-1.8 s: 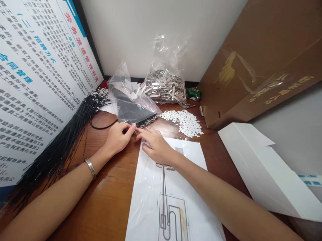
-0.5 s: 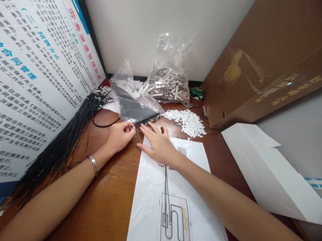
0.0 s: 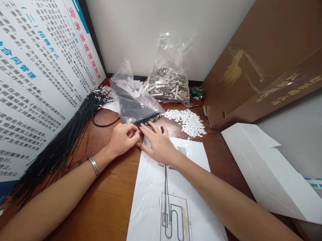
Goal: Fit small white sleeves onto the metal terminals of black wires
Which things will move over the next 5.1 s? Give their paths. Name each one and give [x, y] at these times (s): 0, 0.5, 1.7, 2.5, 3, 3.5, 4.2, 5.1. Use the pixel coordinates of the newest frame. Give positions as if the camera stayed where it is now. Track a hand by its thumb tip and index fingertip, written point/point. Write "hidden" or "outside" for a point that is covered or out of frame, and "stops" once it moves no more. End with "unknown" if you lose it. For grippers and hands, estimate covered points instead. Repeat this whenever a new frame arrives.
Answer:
thin black wire with metal terminal: [137, 130] [146, 130] [155, 139] [151, 184] [128, 191] [131, 191] [120, 184] [118, 188]
left hand: [137, 132]/[136, 135] [149, 147]/[148, 151] [153, 149]/[150, 146] [150, 182]/[162, 191] [151, 141]/[150, 149] [150, 140]/[153, 146] [149, 136]/[148, 143] [150, 136]/[147, 141]
right hand: [138, 142]/[139, 129] [146, 144]/[141, 129] [171, 115]/[167, 125] [158, 118]/[154, 122] [146, 130]/[151, 142] [147, 130]/[146, 135] [149, 128]/[148, 129] [145, 132]/[143, 136]

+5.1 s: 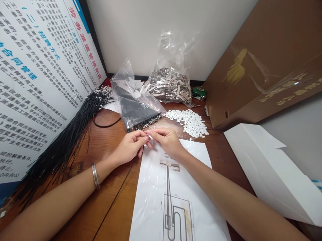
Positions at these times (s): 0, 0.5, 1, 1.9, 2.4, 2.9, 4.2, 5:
thin black wire with metal terminal: [120, 189] [120, 189] [121, 187] [128, 189] [131, 189] [122, 188] [131, 190] [128, 189]
left hand: [152, 136]/[149, 142] [150, 136]/[145, 141] [150, 135]/[147, 140] [149, 133]/[146, 136] [149, 133]/[144, 136] [149, 135]/[146, 139] [152, 137]/[151, 142] [152, 134]/[150, 140]
right hand: [148, 132]/[145, 136] [150, 131]/[147, 130] [149, 133]/[149, 134] stops

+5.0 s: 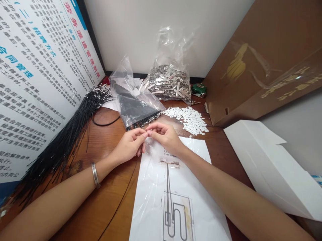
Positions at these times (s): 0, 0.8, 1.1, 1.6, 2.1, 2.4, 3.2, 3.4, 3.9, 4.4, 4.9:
thin black wire with metal terminal: [127, 188] [128, 188] [126, 186] [118, 184] [114, 185] [112, 186] [112, 184] [112, 184] [110, 185] [107, 185] [107, 185]
small white sleeve: hidden hidden hidden hidden hidden [179, 120] [148, 134] [148, 135] [147, 133] [146, 133] [147, 136]
left hand: [151, 133]/[149, 139] [147, 132]/[146, 140] [147, 132]/[147, 140] [148, 131]/[146, 137] [149, 132]/[148, 138] [149, 133]/[148, 138] [147, 132]/[145, 138] [147, 132]/[144, 138] [147, 129]/[146, 136] [146, 130]/[145, 133] [149, 131]/[145, 132]
right hand: [147, 132]/[146, 132] [146, 132]/[145, 132] [147, 131]/[146, 133] [149, 129]/[146, 128] [185, 123]/[183, 122] [181, 121]/[180, 122] [147, 129]/[149, 133] [146, 130]/[149, 134] [146, 130]/[148, 132] [145, 131]/[147, 130] [146, 131]/[147, 134]

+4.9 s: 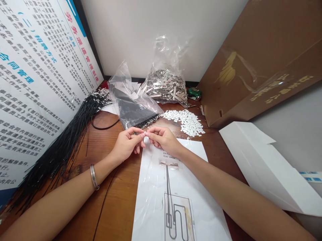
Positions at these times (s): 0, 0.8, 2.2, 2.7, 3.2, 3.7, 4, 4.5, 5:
left hand: [148, 134]/[144, 134] [146, 133]/[143, 136] [150, 137]/[146, 139] [149, 137]/[145, 140] [149, 137]/[146, 141] [149, 138]/[146, 141] [148, 139]/[144, 142] stops

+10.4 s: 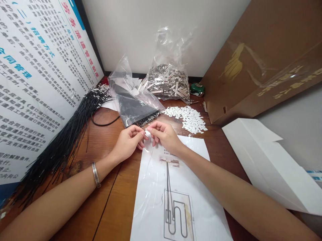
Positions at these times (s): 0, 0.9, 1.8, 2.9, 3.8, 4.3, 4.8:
thin black wire with metal terminal: [113, 184] [113, 185] [115, 186] [116, 186] [131, 150] [80, 133] hidden
small white sleeve: [148, 134] [147, 135] [147, 135] [146, 134] [176, 105] hidden hidden
left hand: [148, 132]/[144, 135] [147, 131]/[145, 135] [147, 130]/[144, 135] [147, 131]/[144, 135] [143, 139]/[145, 141] [101, 109]/[98, 112] [100, 123]/[89, 128]
right hand: [146, 129]/[148, 131] [146, 130]/[147, 133] [145, 131]/[144, 131] [146, 132]/[145, 132] [174, 110]/[174, 112] [167, 114]/[169, 113] [164, 116]/[164, 116]

